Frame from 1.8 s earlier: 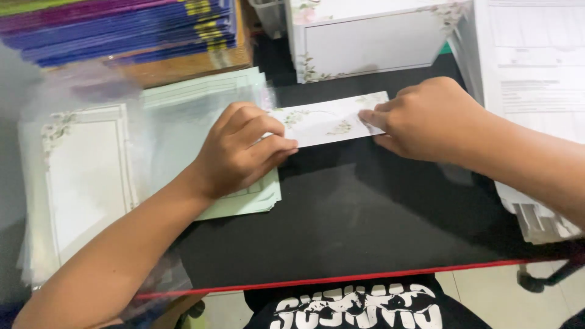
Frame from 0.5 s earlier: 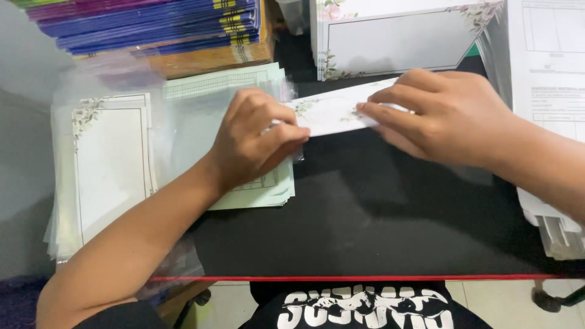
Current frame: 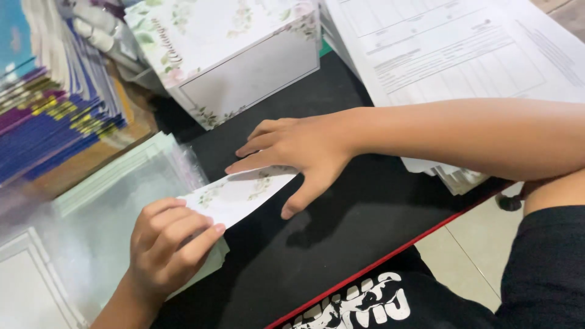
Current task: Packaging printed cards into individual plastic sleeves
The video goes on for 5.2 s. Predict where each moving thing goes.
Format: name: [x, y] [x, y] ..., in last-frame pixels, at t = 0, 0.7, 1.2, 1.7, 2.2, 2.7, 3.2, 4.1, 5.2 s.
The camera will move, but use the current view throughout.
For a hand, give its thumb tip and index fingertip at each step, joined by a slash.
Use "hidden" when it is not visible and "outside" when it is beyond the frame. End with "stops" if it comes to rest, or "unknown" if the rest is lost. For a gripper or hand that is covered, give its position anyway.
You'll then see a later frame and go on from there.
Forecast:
white floral invitation card: [239, 195] [248, 191] [244, 198] [241, 196] [250, 191] [232, 192] [228, 176] [231, 186] [219, 159]
clear plastic sleeve: [133, 219] [130, 216] [121, 247] [128, 247] [128, 249] [125, 248] stops
left hand: [215, 228]/[219, 228] [227, 243]/[220, 237] [242, 241]/[220, 185] [243, 233]/[216, 177] [242, 237]/[218, 181] [235, 227]/[214, 181] [208, 201]/[201, 204] [211, 211]/[207, 211] [184, 199]/[177, 197]
right hand: [288, 214]/[227, 171] [294, 222]/[220, 157] [289, 215]/[221, 159] [287, 208]/[223, 162] [288, 208]/[226, 156] [282, 197]/[233, 173] [260, 172]/[260, 162] [266, 182]/[239, 177] [275, 132]/[263, 125]

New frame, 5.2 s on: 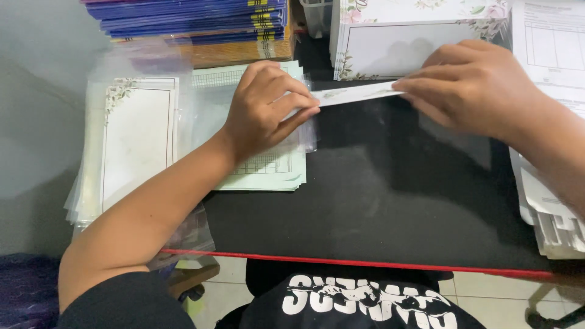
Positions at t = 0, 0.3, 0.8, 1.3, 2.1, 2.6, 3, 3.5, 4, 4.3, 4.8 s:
white floral invitation card: [358, 93] [357, 100] [374, 106] [379, 111] [382, 106] stops
clear plastic sleeve: [251, 119] [252, 118] [252, 118] [253, 118] [270, 131] [297, 153] [315, 155] [319, 151] [322, 148] [318, 147] [336, 148]
left hand: [319, 107]/[312, 103] [318, 107]/[311, 106] [290, 104]/[300, 84] [288, 105]/[281, 88] [316, 111]/[317, 100] [337, 145]/[344, 120] [335, 139]/[341, 123] [331, 163]/[349, 148] [334, 161]/[346, 141] [336, 171]/[345, 137] [341, 157]/[357, 147]
right hand: [409, 100]/[402, 88] [408, 102]/[407, 94] [394, 128]/[374, 116] [400, 140]/[378, 120] [385, 153]/[363, 104] [389, 171]/[348, 138] [382, 128]/[371, 124] [386, 120]/[367, 111] [391, 119]/[375, 124] [397, 116]/[378, 87] [386, 129]/[391, 77]

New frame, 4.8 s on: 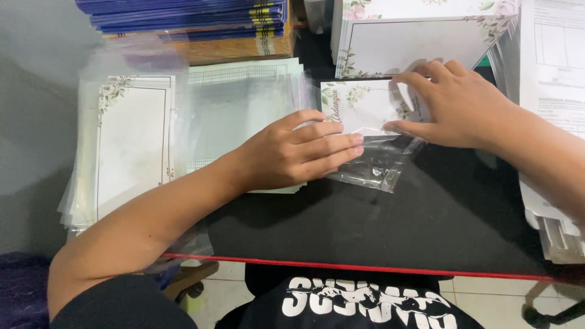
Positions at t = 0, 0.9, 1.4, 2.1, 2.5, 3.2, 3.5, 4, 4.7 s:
white floral invitation card: [385, 107] [386, 108] [389, 126] [403, 83] [409, 80] [402, 123] [391, 125] [374, 124] [366, 103]
clear plastic sleeve: [338, 152] [320, 152] [318, 152] [317, 124] [293, 109] [262, 115] [271, 116] [273, 122] [282, 107]
left hand: [344, 160]/[360, 150] [327, 153]/[346, 146] [327, 154]/[345, 146] [319, 129]/[340, 118] [295, 109]/[318, 89] [318, 130]/[320, 96] [326, 155]/[321, 101] [326, 163]/[325, 105] [317, 132]/[335, 107]
right hand: [389, 129]/[394, 76] [389, 121]/[414, 88] [389, 138]/[428, 102] [430, 65]/[424, 33] [431, 55]/[426, 31] [400, 139]/[388, 90] [401, 159]/[388, 89] [394, 165]/[370, 97] [387, 145]/[377, 88]

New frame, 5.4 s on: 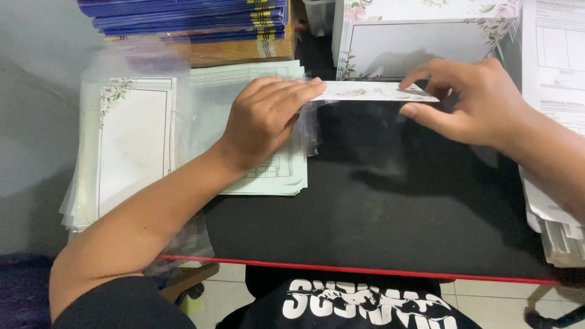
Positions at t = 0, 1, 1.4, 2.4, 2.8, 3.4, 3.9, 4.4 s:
white floral invitation card: [367, 91] [325, 109] [321, 102] [281, 110] [295, 116] [283, 116] [305, 108] [327, 103]
clear plastic sleeve: [279, 108] [302, 116] [301, 114] [308, 126] [318, 141] [309, 133] [335, 137] [336, 113]
left hand: [306, 100]/[322, 85] [307, 139]/[327, 96] [297, 128]/[326, 91] [329, 139]/[346, 112] [340, 153]/[360, 133] [335, 146]/[354, 126] [331, 151]/[341, 145] [320, 139]/[340, 130]
right hand: [407, 110]/[406, 89] [398, 121]/[375, 101] [402, 95]/[406, 85] [377, 163]/[344, 123] [374, 174]/[351, 141] [376, 165]/[352, 129] [386, 138]/[369, 135] [395, 121]/[395, 92]

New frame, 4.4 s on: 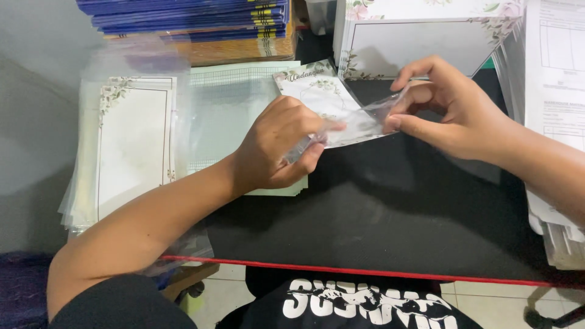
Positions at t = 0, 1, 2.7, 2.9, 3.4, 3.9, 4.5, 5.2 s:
white floral invitation card: [327, 103] [335, 100] [196, 92] [100, 143] [99, 163] [106, 158] [114, 159] [101, 160]
clear plastic sleeve: [336, 114] [341, 104] [196, 89] [101, 139] [100, 160] [107, 154] [115, 156] [102, 156]
left hand: [320, 141]/[341, 131] [333, 147]/[334, 126] [323, 145]/[312, 146] [323, 150]/[314, 146] [321, 155]/[314, 144] [332, 145]/[330, 160] [212, 184]/[211, 172] [150, 173]/[132, 136]
right hand: [396, 122]/[396, 92] [391, 118]/[388, 102] outside/[290, 10] [157, 62]/[167, 65] [144, 120]/[140, 109] [149, 140]/[167, 115] [151, 139]/[172, 116] [147, 138]/[154, 113]

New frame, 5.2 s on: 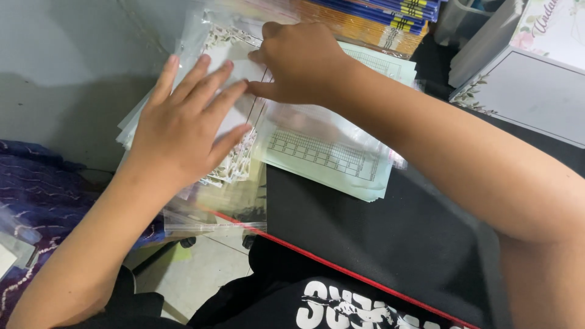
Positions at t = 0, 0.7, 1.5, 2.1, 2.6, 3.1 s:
white floral invitation card: [218, 99] [220, 97] [222, 99] [231, 94] stops
clear plastic sleeve: [219, 95] [222, 93] [224, 94] [233, 89] stops
left hand: [248, 128]/[244, 82] [232, 114]/[238, 79] [239, 70]/[234, 27] [241, 64]/[232, 23] [245, 71]/[232, 21] [251, 78]/[246, 28]
right hand: [244, 88]/[256, 65] [237, 93]/[265, 68] [245, 131]/[246, 143] [233, 115]/[241, 50] [233, 121]/[244, 49] [267, 116]/[264, 42]

